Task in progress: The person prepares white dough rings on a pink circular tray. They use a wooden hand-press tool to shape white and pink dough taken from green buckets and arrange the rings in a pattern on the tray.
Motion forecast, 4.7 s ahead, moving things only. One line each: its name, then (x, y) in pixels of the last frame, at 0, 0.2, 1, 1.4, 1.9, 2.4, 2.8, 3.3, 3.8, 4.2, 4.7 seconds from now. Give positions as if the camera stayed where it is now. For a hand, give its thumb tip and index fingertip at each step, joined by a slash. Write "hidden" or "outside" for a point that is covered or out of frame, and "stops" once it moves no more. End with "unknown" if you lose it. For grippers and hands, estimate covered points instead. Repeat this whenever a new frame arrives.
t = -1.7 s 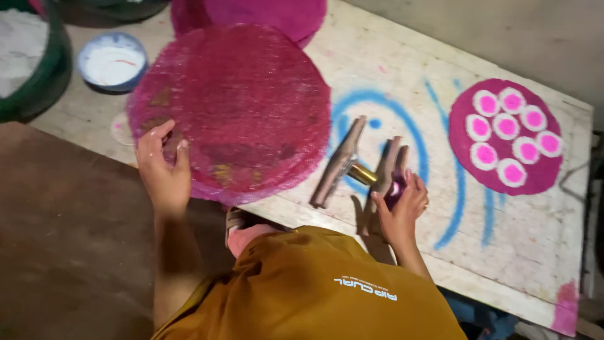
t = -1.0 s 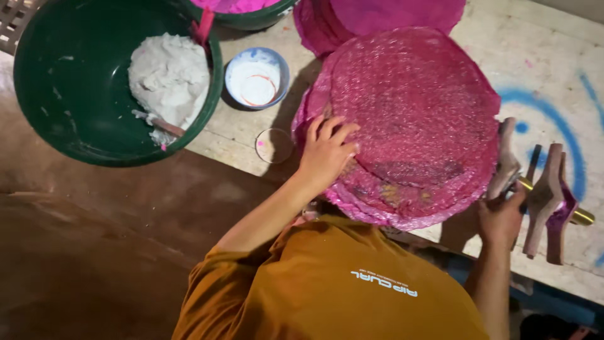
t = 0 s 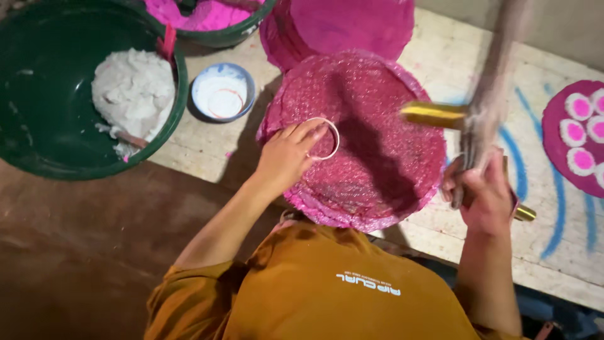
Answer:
wooden press barrel with brass nozzle (white dough): (467, 118) (339, 175) (164, 279) (116, 169) (105, 153) (101, 156) (83, 157) outside outside outside outside
wooden press plunger with white shaft: (486, 109) (374, 193) (236, 300) (198, 144) (183, 124) (174, 128) (150, 124) outside outside outside outside
white ring mold: (319, 139) (322, 161) stops
wooden stick coated in white dough: (126, 137) (126, 137) (126, 137) hidden hidden hidden hidden (96, 149) (71, 110) hidden hidden
left hand: (319, 159)/(327, 129) (360, 171)/(380, 129) (173, 245)/(201, 223) (104, 197)/(136, 183) (122, 186)/(135, 173) (116, 189)/(129, 176) (101, 185)/(109, 181) outside outside outside outside
right hand: (472, 177)/(467, 156) (426, 233)/(430, 207) (275, 294)/(295, 270) (237, 114)/(224, 107) (173, 155)/(141, 155) (157, 161)/(135, 169) (146, 136)/(83, 151) (122, 171)/(118, 159) (99, 125)/(99, 125) (134, 169)/(129, 166) (130, 181)/(128, 171)

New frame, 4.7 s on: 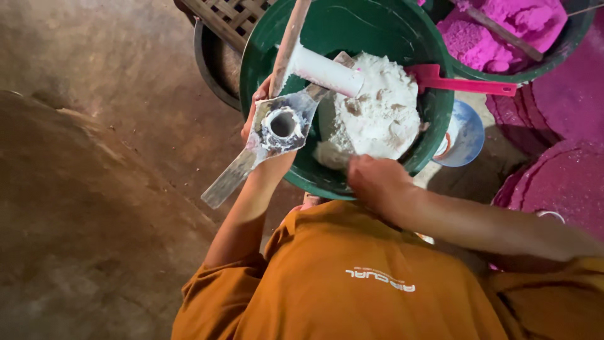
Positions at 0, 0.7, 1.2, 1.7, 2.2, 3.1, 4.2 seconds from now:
wooden press barrel with brass nozzle (white dough): (281, 125) (338, 135) (337, 124) (318, 92) (322, 79) (299, 107) (305, 82)
wooden press plunger with white shaft: (302, 61) (400, 103) (401, 84) (367, 23) (343, 5) (352, 68) (347, 25)
wooden stick coated in white dough: hidden hidden hidden hidden hidden (381, 119) (357, 125)
left hand: (261, 96)/(275, 74) (365, 160)/(365, 121) (359, 139)/(361, 91) (341, 86)/(329, 49) (337, 72)/(323, 35) (330, 122)/(331, 86) (331, 80)/(315, 39)
right hand: (365, 180)/(362, 169) (405, 160)/(396, 144) (408, 154)/(399, 136) (400, 149)/(382, 110) (383, 141)/(379, 119) (480, 151)/(459, 128) (378, 155)/(373, 124)

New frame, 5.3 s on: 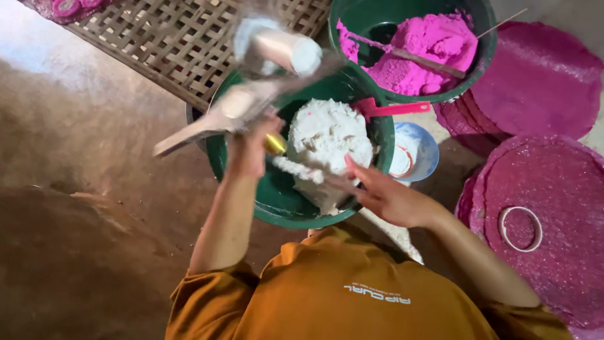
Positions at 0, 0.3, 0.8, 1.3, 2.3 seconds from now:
wooden press barrel with brass nozzle (white dough): (241, 106) (389, 192) (478, 249) outside (596, 193)
wooden press plunger with white shaft: (278, 49) (482, 163) (582, 297) outside (558, 211)
white ring mold: (520, 229) (520, 229) (520, 229) (525, 225) (536, 216)
wooden stick coated in white dough: (321, 177) (306, 170) stops
left hand: (277, 125)/(272, 113) (395, 224)/(419, 191) (511, 282)/(525, 259) outside (513, 234)/(520, 226)
right hand: (364, 193)/(354, 151) (533, 180)/(516, 112) (573, 304)/outside outside (572, 245)/outside

